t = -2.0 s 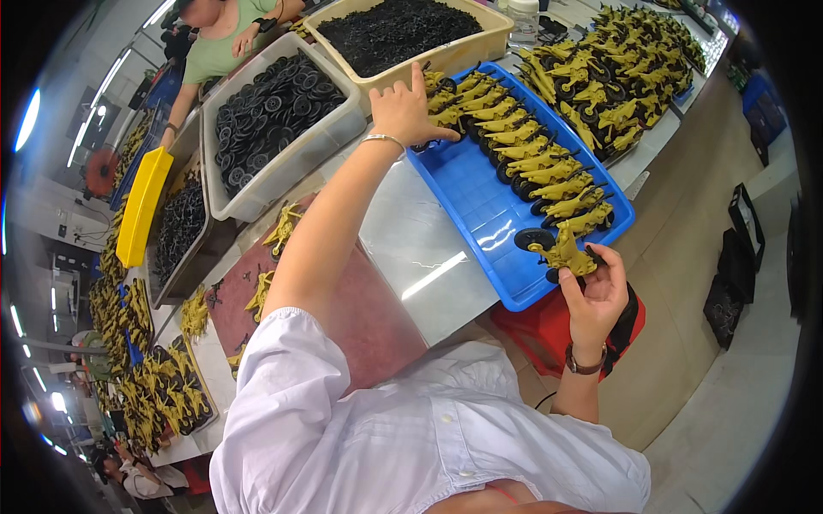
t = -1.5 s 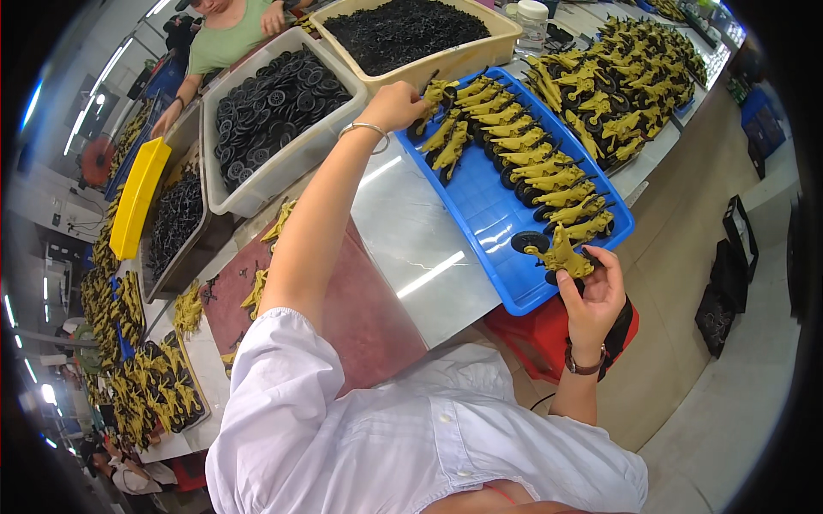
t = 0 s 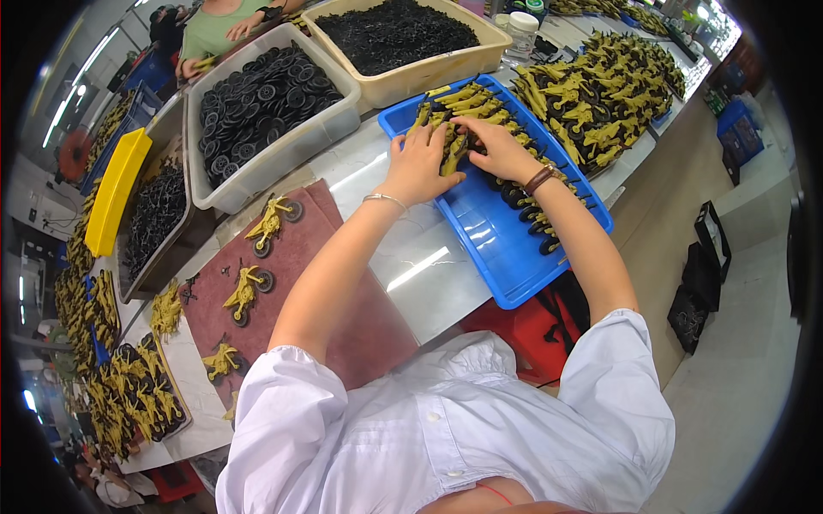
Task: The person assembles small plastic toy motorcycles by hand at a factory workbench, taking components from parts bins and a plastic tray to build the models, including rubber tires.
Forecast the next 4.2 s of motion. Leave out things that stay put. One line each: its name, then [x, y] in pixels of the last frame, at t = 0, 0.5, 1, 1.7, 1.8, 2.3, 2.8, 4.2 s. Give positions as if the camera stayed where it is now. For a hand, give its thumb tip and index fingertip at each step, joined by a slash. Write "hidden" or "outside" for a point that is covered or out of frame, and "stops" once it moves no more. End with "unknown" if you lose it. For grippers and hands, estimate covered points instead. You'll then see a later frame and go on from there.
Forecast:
yellow toy motorcycle with black wheels: [271, 221] [271, 221] [271, 221] [283, 208] [282, 213] [235, 307] [218, 352] [289, 347]
yellow toy motorcycle with black wheels: [244, 292] [244, 292] [244, 292] [254, 293] [238, 307] [228, 349] [215, 347] [279, 332]
yellow toy motorcycle with black wheels: [221, 361] [221, 361] [221, 361] [221, 361] [221, 361] [215, 354] [209, 347] [258, 326]
yellow toy motorcycle with black wheels: [234, 410] [234, 410] [234, 410] [234, 410] [234, 410] [234, 410] [232, 409] [297, 362]
left hand: [461, 182]/[444, 126] [455, 179]/[421, 122] [357, 216]/[329, 185] [262, 303]/[252, 286] [245, 320]/[241, 306] [228, 365]/[217, 335] [221, 371]/[211, 353] [287, 366]/[258, 311]
right hand: [472, 152]/[452, 121] [467, 146]/[463, 124] [466, 137]/[465, 112] [287, 207]/[295, 174] [289, 211]/[297, 175] [253, 308]/[247, 267] [247, 408]/[239, 384] [321, 354]/[294, 310]

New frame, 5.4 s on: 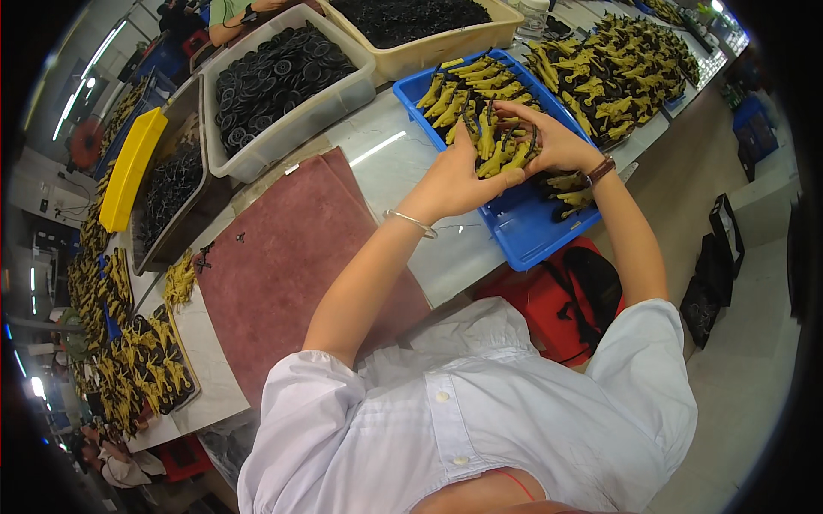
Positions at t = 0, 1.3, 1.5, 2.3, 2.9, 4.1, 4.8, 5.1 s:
yellow toy motorcycle with black wheels: [508, 150] [503, 204] [506, 208] [491, 176] [491, 155] hidden hidden hidden
yellow toy motorcycle with black wheels: [492, 148] [489, 146] [494, 140] [485, 130] [485, 130] hidden hidden hidden
yellow toy motorcycle with black wheels: [521, 153] [518, 205] [521, 209] [503, 183] [497, 172] hidden hidden hidden
left hand: [520, 184]/[463, 120] [468, 162]/[471, 153] [491, 164]/[477, 152] [473, 156]/[471, 143] [483, 172]/[484, 159] [320, 448]/[295, 465] [350, 441]/[319, 446] [354, 443]/[326, 446]
right hand: [519, 182]/[489, 105] [529, 208]/[503, 166] [531, 207]/[504, 164] [514, 184]/[494, 155] [510, 181]/[502, 129] [304, 313]/[284, 291] [310, 316]/[295, 292] [314, 314]/[300, 291]

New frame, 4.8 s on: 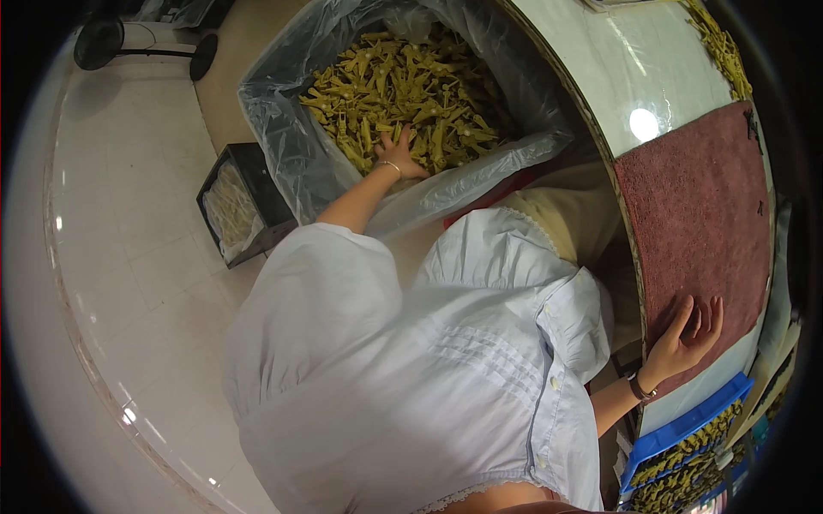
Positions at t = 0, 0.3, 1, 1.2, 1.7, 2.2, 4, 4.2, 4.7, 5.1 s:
handful of yellow plastic motorcycle bodies: hidden [390, 137] [365, 129] [357, 92] [725, 229] [708, 219] stops
left hand: [427, 179]/[405, 128] [421, 181]/[404, 135] [381, 156]/[350, 128] [385, 116]/[352, 81] [702, 271]/[751, 224] [450, 42]/[422, 29] [459, 159]/[438, 111] [446, 163]/[443, 122] [443, 162]/[445, 122] [432, 153]/[425, 130]

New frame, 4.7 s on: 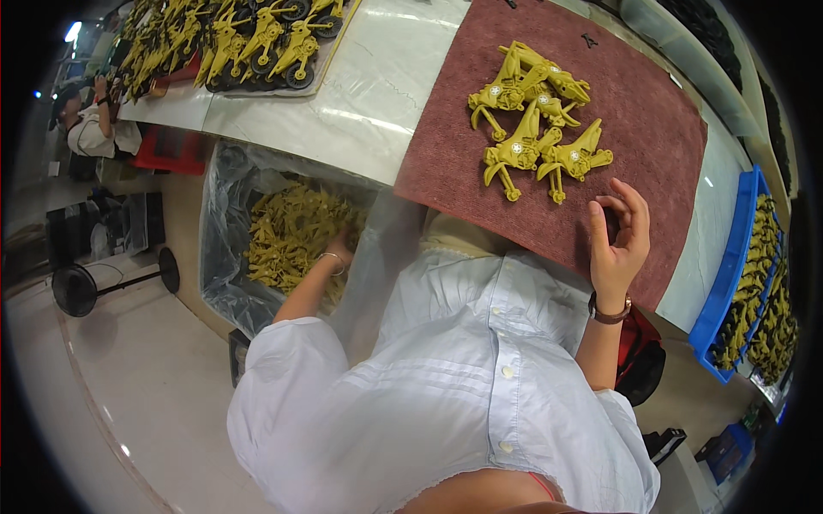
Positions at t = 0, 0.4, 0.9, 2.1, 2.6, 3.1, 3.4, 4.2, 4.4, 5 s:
handful of yellow plastic motorcycle bodies: hidden [329, 231] [310, 243] [572, 117] stops
yellow plastic motorcycle body: hidden hidden hidden [675, 223] [717, 185] [703, 175] [680, 187] [663, 177] [675, 130] [677, 97]
yellow plastic motorcycle body piece: hidden hidden hidden hidden hidden hidden hidden [678, 225] [728, 159] [750, 188]
left hand: [369, 254]/[352, 222] [361, 251]/[348, 237] [325, 263]/[304, 247] [612, 225]/[670, 167] [657, 186]/[665, 137] [653, 170]/[670, 133] [641, 150]/[646, 137] [646, 155]/[645, 154] [665, 110]/[660, 107] [667, 109]/[655, 86]
right hand: [594, 207]/[614, 185] [591, 206]/[611, 185] [590, 205]/[608, 183] [656, 242]/[682, 221] [702, 218]/[725, 197] [664, 192]/[698, 158] [669, 208]/[695, 169] [674, 222]/[676, 206] [729, 194]/[725, 185] [688, 176]/[694, 151]

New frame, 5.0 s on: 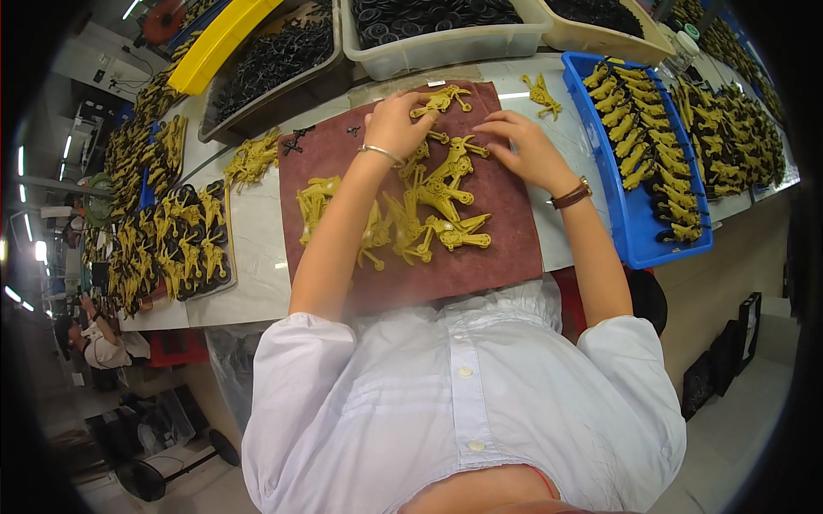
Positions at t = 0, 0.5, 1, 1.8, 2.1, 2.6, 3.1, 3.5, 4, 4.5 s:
yellow plastic motorcycle body piece: hidden [476, 171] [479, 178] [556, 137] stops
yellow plastic motorcycle body: [459, 233] [459, 233] [459, 233] [459, 233] [458, 234] [507, 235] [496, 231] [507, 240] [501, 248] [498, 250]
yellow plastic motorcycle body: [457, 161] hidden hidden [475, 164] [465, 164] stops
left hand: [438, 118]/[425, 107] [473, 185]/[470, 167] [478, 189]/[476, 182] [475, 169]/[480, 153] [455, 170]/[461, 156] [474, 268]/[490, 251] [493, 254]/[497, 238] [498, 254]/[498, 245] [493, 264]/[505, 237] [482, 269]/[489, 235]
right hand: [499, 144]/[485, 122] [497, 166]/[491, 165] [500, 184]/[500, 175] [504, 221]/[499, 203] [492, 231]/[486, 222] [526, 198]/[510, 197] [502, 253]/[502, 236] [532, 218]/[524, 217] [534, 142]/[540, 128] [427, 201]/[429, 173]

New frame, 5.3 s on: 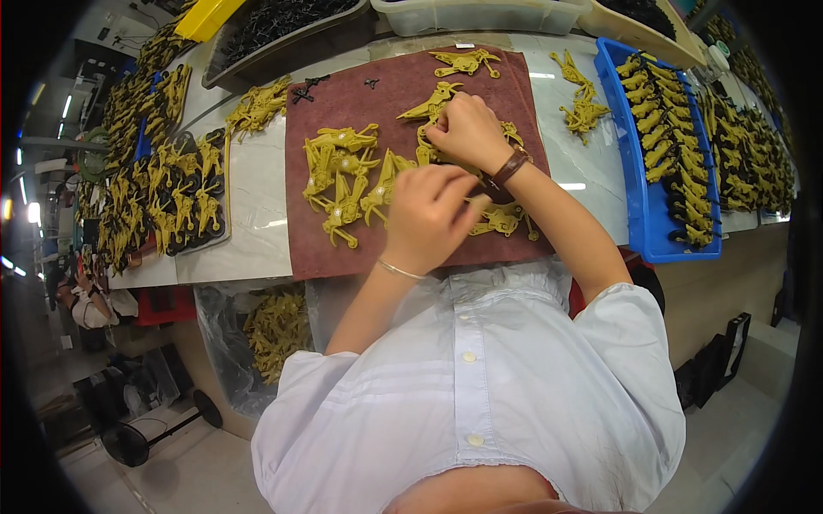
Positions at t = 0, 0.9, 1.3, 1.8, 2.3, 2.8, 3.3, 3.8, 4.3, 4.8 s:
yellow plastic motorcycle body: [502, 221] [502, 221] [502, 221] [502, 221] [502, 221] [501, 217] [497, 218] [482, 221] stops
yellow plastic motorcycle body: [489, 129] [489, 129] [484, 130] [480, 104] stops
yellow plastic motorcycle body: [433, 104] [433, 104] [447, 97] [397, 97] [383, 108] stops
yellow plastic motorcycle body: [435, 149] [489, 157] [475, 173] [475, 173] [486, 179] [503, 146] [493, 149] stops
yellow plastic motorcycle body piece: hidden hidden hidden [419, 175] [419, 175] [419, 175] [419, 175] [419, 175] [465, 159] [576, 105]
yellow plastic motorcycle body: hidden hidden [424, 207] [424, 207] [424, 207] [424, 207] [424, 207] [432, 209] [386, 219] [431, 219]
left hand: [474, 202]/[470, 179] [500, 172]/[500, 167] [474, 146]/[466, 120] [390, 119]/[384, 104] [469, 193]/[483, 169] [490, 169]/[493, 141] [473, 169]/[476, 133] [431, 220]/[428, 210] [405, 240]/[398, 231] [444, 244]/[446, 245]
right hand: [430, 129]/[449, 130] [577, 100]/[582, 93] [493, 144]/[494, 119] [503, 110]/[486, 92] [517, 128]/[506, 97] [518, 236]/[517, 199] [522, 227]/[514, 203] [479, 224]/[473, 198] [479, 189]/[475, 174] [575, 101]/[576, 95]

